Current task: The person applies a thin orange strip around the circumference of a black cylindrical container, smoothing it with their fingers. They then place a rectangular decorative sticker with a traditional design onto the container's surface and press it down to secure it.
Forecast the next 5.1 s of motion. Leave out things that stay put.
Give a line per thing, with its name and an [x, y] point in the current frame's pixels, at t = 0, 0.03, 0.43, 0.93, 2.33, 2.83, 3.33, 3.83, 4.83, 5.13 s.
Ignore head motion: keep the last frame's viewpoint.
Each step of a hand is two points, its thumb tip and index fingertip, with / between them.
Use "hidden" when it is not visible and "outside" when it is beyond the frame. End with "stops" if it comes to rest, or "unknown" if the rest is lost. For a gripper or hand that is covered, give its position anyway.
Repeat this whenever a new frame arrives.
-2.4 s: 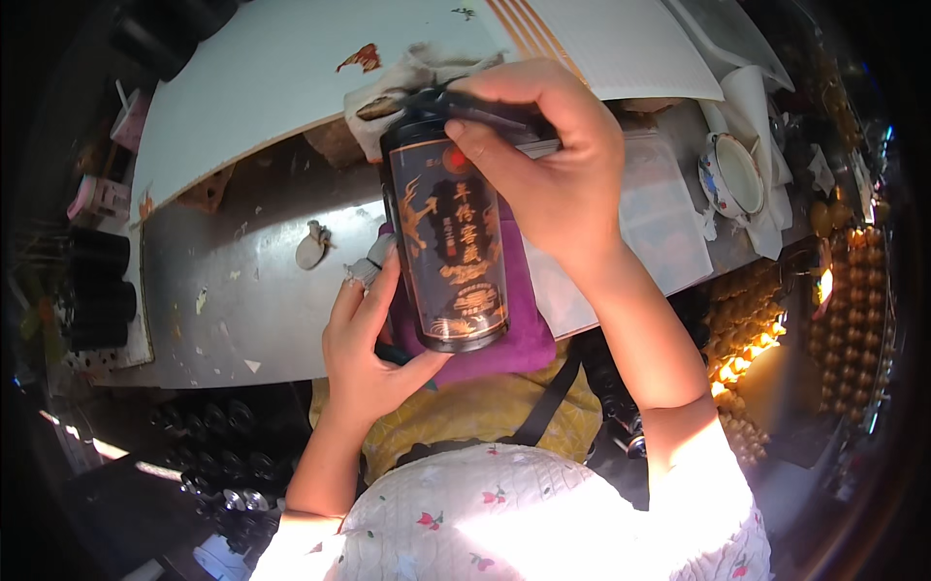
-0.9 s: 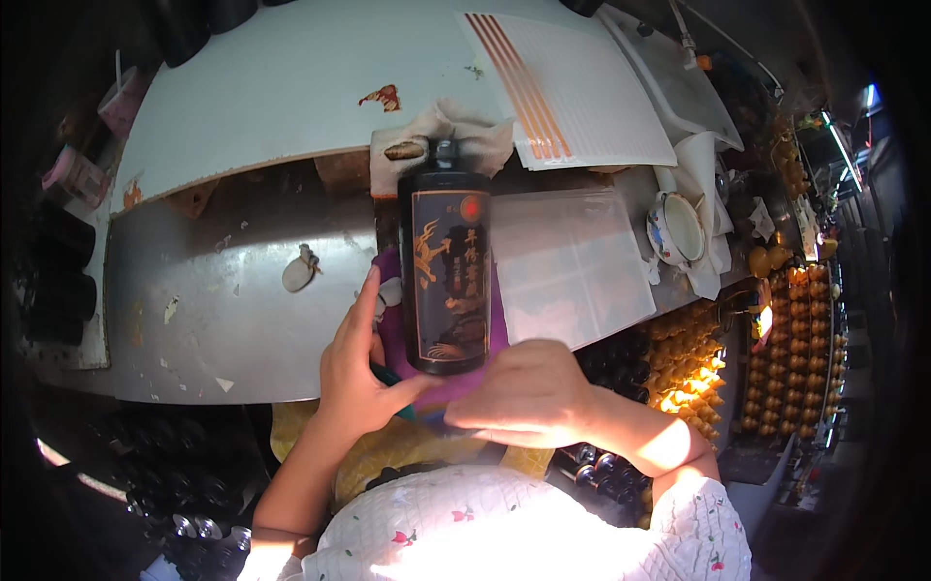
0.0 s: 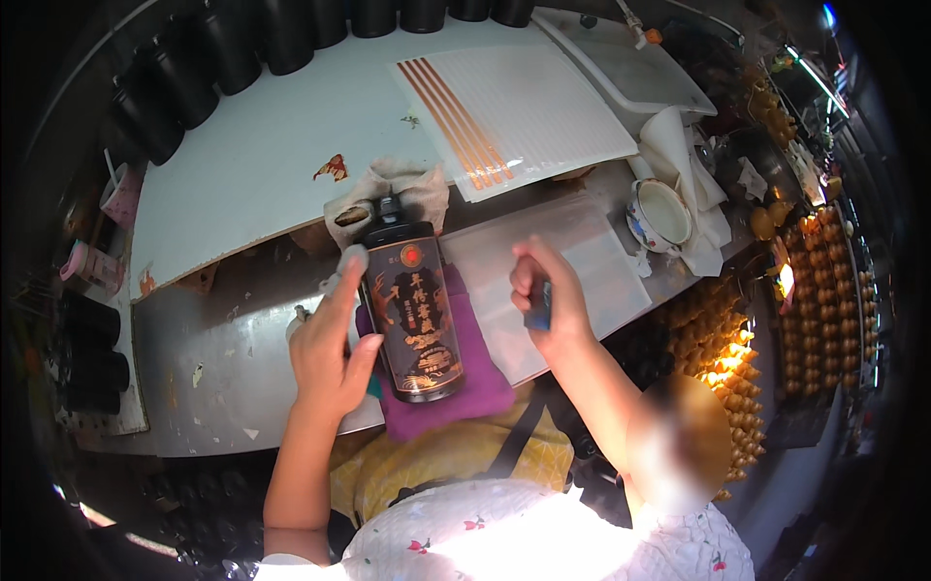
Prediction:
blue plastic scraper: [540, 308] [529, 291] [479, 259] [501, 260] [586, 308] [572, 274] [581, 264] [583, 264] [606, 267] [603, 267]
thin orange strip: [441, 123] [441, 123] [446, 136] [455, 130] [419, 264] [437, 231] stops
left hand: [378, 331]/[349, 263] [365, 333]/[337, 271] [349, 362]/[335, 325] [339, 343]/[317, 289] [361, 319]/[345, 309] [364, 258]/[353, 266] [365, 251]/[353, 263] [352, 259]/[349, 263] stops
right hand: [530, 242]/[519, 255] [524, 224]/[514, 241] [482, 201]/[480, 206] [491, 182]/[498, 188] [552, 244]/[563, 240] [558, 213]/[560, 220] [573, 202]/[577, 215] [578, 204]/[579, 215] [616, 208]/[615, 221] [610, 208]/[609, 219]

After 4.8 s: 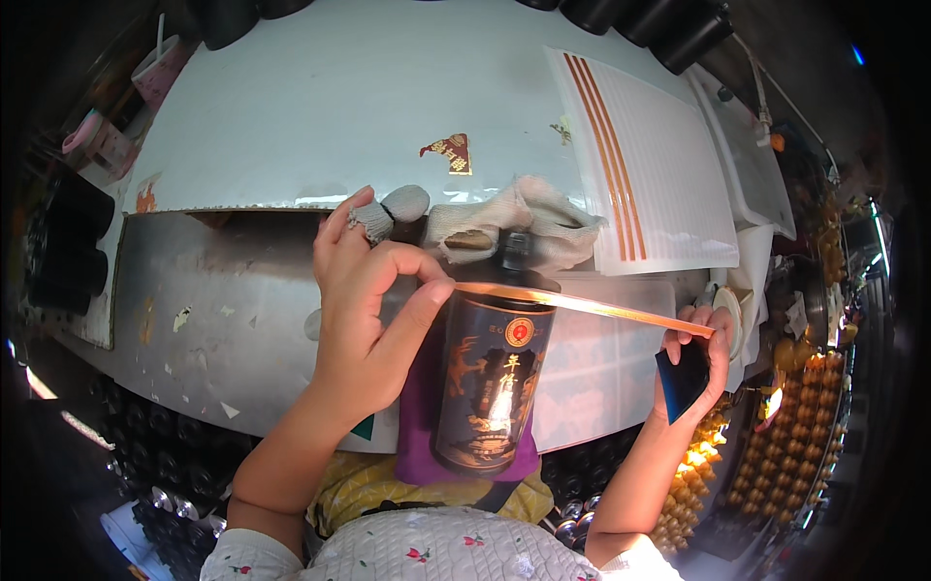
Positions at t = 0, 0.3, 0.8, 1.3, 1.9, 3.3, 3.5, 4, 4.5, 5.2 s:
black bottle with decorative label: [492, 369] [492, 369] [492, 369] [492, 369] [510, 356] [470, 365] [473, 365] [474, 365] [489, 368] [462, 365]
blue plastic scraper: [681, 381] [676, 376] [671, 368] [672, 364] [672, 362] [664, 430] [690, 457] [667, 408] [643, 380] [608, 377]
thin orange strip: [579, 304] [575, 304] [571, 302] [579, 300] [573, 299] [574, 313] [598, 350] [564, 316] [562, 306] [522, 298]
left hand: [438, 289]/[433, 284] [442, 286]/[433, 282] [439, 280]/[431, 275] [546, 443]/[563, 366] [536, 420]/[492, 301] [497, 420]/[419, 287] [504, 402]/[427, 269] [499, 401]/[433, 273] [485, 397]/[491, 296] [477, 401]/[419, 274]
right hand: [718, 331]/[709, 339] [711, 325]/[702, 332] [705, 312]/[695, 323] [705, 309]/[695, 320] [705, 308]/[696, 317] [686, 373]/[675, 369] [717, 425]/[695, 400] [701, 345]/[683, 350] [670, 310]/[657, 323] [618, 305]/[613, 313]

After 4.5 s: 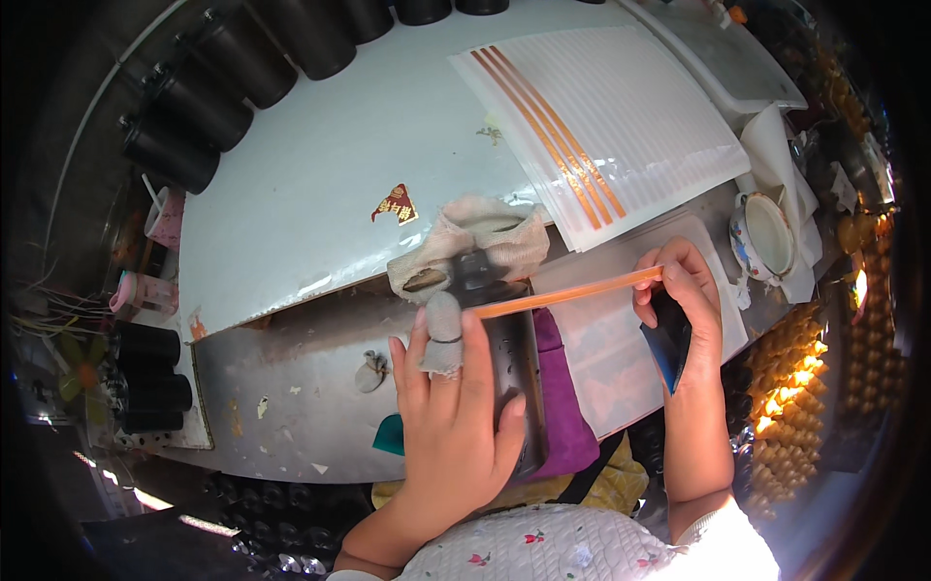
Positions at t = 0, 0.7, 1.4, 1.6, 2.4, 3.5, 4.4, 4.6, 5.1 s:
black bottle with decorative label: [498, 378] [488, 379] [493, 377] [492, 379] [507, 373] [492, 368] [480, 370] stops
blue plastic scraper: [666, 341] [625, 350] [632, 411] [636, 378] [603, 352] [568, 323] hidden hidden hidden
thin orange strip: [545, 299] [507, 304] [513, 333] [511, 316] [513, 297] [484, 309] stops
left hand: [506, 404]/[466, 317] [494, 410]/[422, 313] [523, 403]/[412, 310] [521, 406]/[415, 312] [527, 394]/[519, 309] [527, 415]/[419, 324] [500, 406]/[400, 314] stops
right hand: [668, 258]/[664, 274] [610, 274]/[610, 283] [601, 344]/[622, 333] [619, 305]/[626, 306] [590, 268]/[588, 277] [529, 292]/[559, 283] [501, 380]/[487, 319] [513, 374]/[514, 309] [520, 373]/[513, 310]

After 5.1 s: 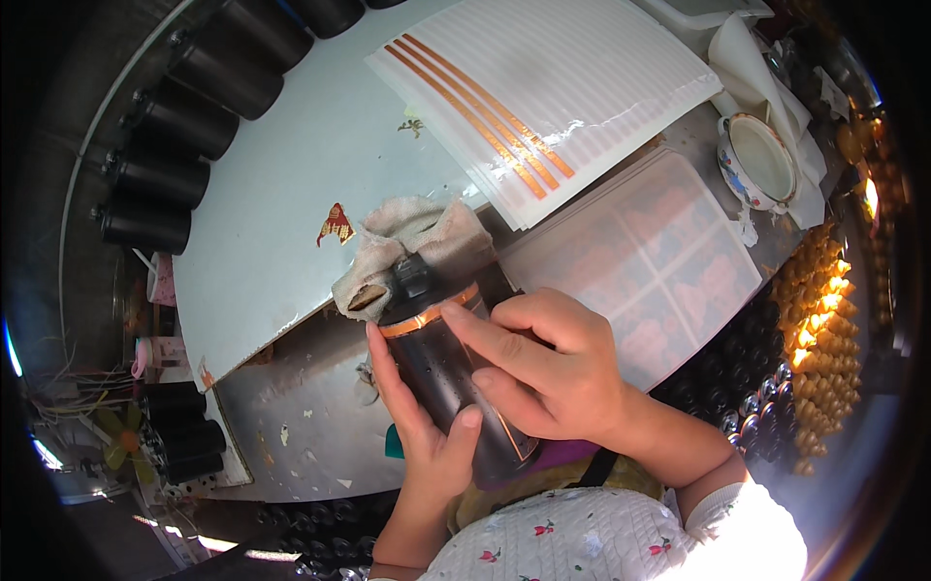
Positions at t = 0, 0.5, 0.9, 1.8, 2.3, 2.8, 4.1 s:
thin orange strip: [431, 314] [431, 315] [430, 316] [409, 325] [409, 326] [422, 321] [421, 322]
left hand: [481, 408]/[366, 329] [479, 407]/[367, 328] [479, 407]/[367, 328] [497, 401]/[385, 326] [504, 398]/[387, 321] [507, 397]/[404, 318] [503, 405]/[416, 328]
right hand: [489, 370]/[455, 312] [488, 369]/[454, 307] [491, 368]/[459, 297] [457, 321]/[449, 301] [452, 322]/[446, 308] [457, 308]/[453, 298] [454, 303]/[456, 297]

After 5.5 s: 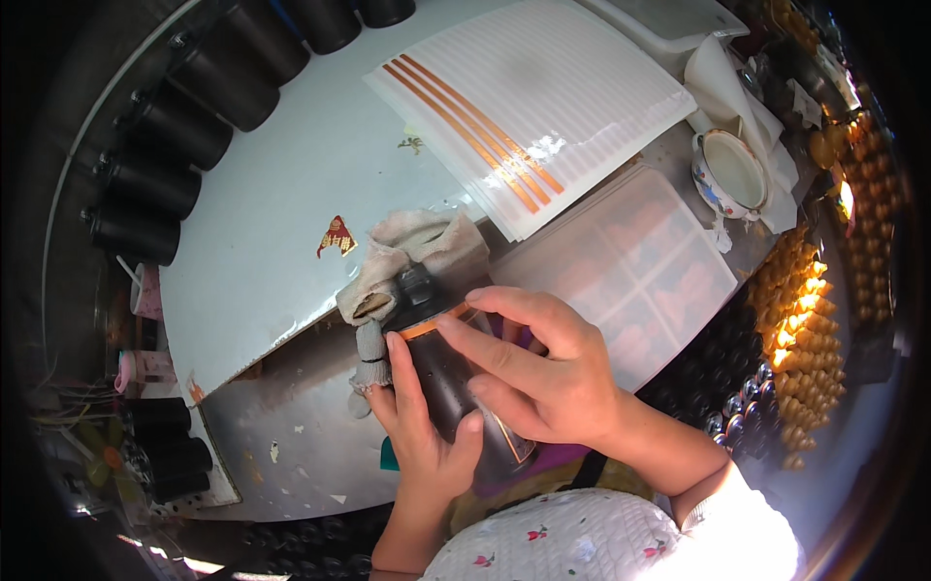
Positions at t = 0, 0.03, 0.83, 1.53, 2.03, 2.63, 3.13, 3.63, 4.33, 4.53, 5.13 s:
blue plastic scraper: hidden hidden [590, 314] [500, 301] [504, 306] [495, 312] [502, 310] [509, 305] [520, 369] [524, 390] [622, 325]
thin orange strip: [431, 324] [430, 324] [432, 313] [420, 298] [420, 307] [416, 309] [417, 304] [415, 301] [427, 306] stops
left hand: [487, 411]/[391, 340] [486, 412]/[390, 340] [540, 449]/[519, 381] [511, 450]/[414, 386] [512, 457]/[420, 406] [507, 458]/[408, 402] [504, 450]/[423, 407] [505, 456]/[407, 403] [510, 450]/[398, 389] [507, 434]/[382, 368] [530, 423]/[538, 350]
right hand: [489, 372]/[458, 319] [490, 368]/[463, 312] [608, 265]/[585, 251] [500, 291]/[509, 256] [505, 295]/[516, 263] [500, 299]/[514, 265] [503, 300]/[515, 266] [510, 294]/[516, 263] [460, 393]/[440, 329] [513, 344]/[503, 306] [612, 249]/[602, 272]

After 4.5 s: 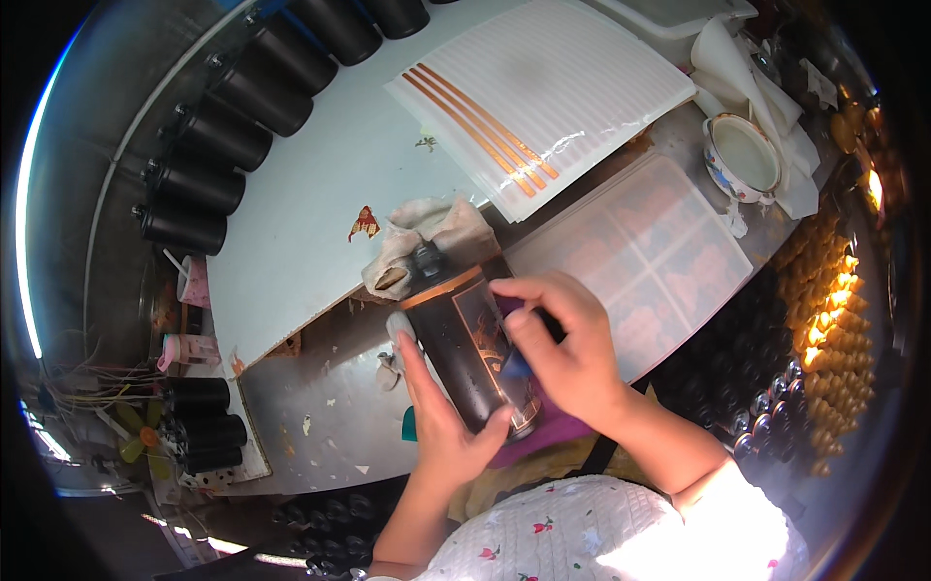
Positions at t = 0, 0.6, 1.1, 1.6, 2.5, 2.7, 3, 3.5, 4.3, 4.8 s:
blue plastic scraper: [521, 356] [626, 304] [567, 236] [668, 213] [662, 492] [589, 542] [639, 431] [649, 408] [666, 391] [670, 388]
thin orange strip: [441, 286] [438, 283] [438, 272] [442, 269] [436, 268] stops
thin orange strip: [493, 116] [493, 116] [492, 119] [557, 127] [593, 495] [528, 528] [514, 457] [535, 427] [544, 417] [547, 414]
left hand: [513, 404]/[401, 337] [533, 394]/[533, 319] [519, 417]/[440, 368] [523, 416]/[438, 369] [544, 432]/[446, 368] [576, 476]/[560, 441] [486, 458]/[480, 459] [481, 430]/[481, 436] [483, 416]/[477, 415] [487, 414]/[480, 412]
right hand: [511, 313]/[503, 280] [612, 231]/[605, 253] [560, 161]/[559, 184] [680, 129]/[671, 129] [653, 411]/[694, 395] [586, 474]/[620, 442] [633, 362]/[660, 327] [646, 345]/[668, 319] [662, 332]/[679, 299] [666, 330]/[683, 297]

